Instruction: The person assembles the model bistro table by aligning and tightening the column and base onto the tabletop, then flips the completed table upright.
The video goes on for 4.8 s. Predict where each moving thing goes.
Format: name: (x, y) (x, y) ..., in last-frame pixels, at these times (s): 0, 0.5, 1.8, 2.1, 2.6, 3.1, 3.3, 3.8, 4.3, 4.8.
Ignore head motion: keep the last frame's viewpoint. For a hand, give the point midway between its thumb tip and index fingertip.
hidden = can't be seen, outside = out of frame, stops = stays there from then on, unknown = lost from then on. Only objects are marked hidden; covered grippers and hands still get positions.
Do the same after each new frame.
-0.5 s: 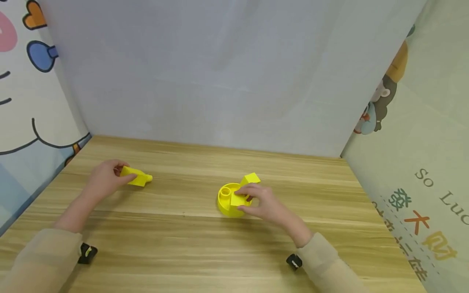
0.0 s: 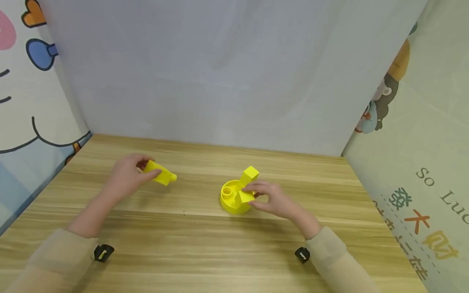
yellow square leg with threaded tip: (160, 173) (189, 170) (221, 182) (226, 183) (230, 187) (233, 188) (232, 186) (232, 187) (229, 190) (226, 191)
left hand: (159, 165) (185, 162) (226, 179) (230, 180) (234, 183) (233, 182) (233, 181) (234, 184) (230, 184) (223, 183)
right hand: (243, 195) (240, 195) (248, 182) stops

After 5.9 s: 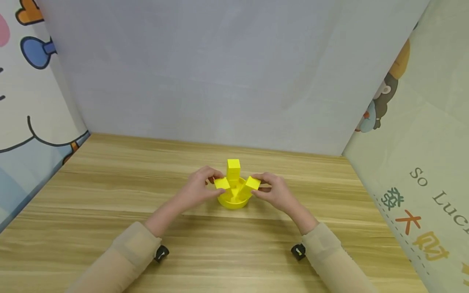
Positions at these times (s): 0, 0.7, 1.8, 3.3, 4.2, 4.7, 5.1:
yellow round tabletop with attached legs: (234, 194) (234, 193) (227, 184) (224, 179) stops
yellow square leg with threaded tip: (224, 188) (222, 186) (221, 174) (221, 169) (223, 171) (221, 173) (217, 175)
left hand: (222, 183) (222, 178) (219, 166) (223, 163) (228, 166) (224, 168) (219, 170)
right hand: (248, 182) (247, 183) (242, 174) (239, 169) stops

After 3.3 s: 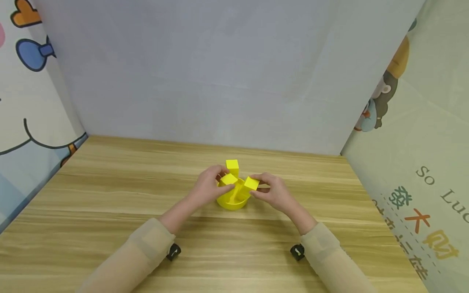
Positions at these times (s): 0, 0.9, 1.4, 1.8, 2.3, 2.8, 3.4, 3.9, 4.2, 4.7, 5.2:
yellow square leg with threaded tip: (228, 185) (230, 188) (229, 189) (225, 192) (225, 191) (224, 190) (227, 196) (226, 192) (228, 188) (229, 181) (231, 178)
left hand: (229, 179) (235, 182) (232, 184) (227, 187) (228, 183) (223, 185) (225, 191) (224, 188) (226, 183) (227, 176) (228, 173)
right hand: (246, 183) (246, 183) (246, 183) (246, 183) (246, 183) (247, 183) (249, 188) (249, 186) (249, 192) (242, 203) (248, 198)

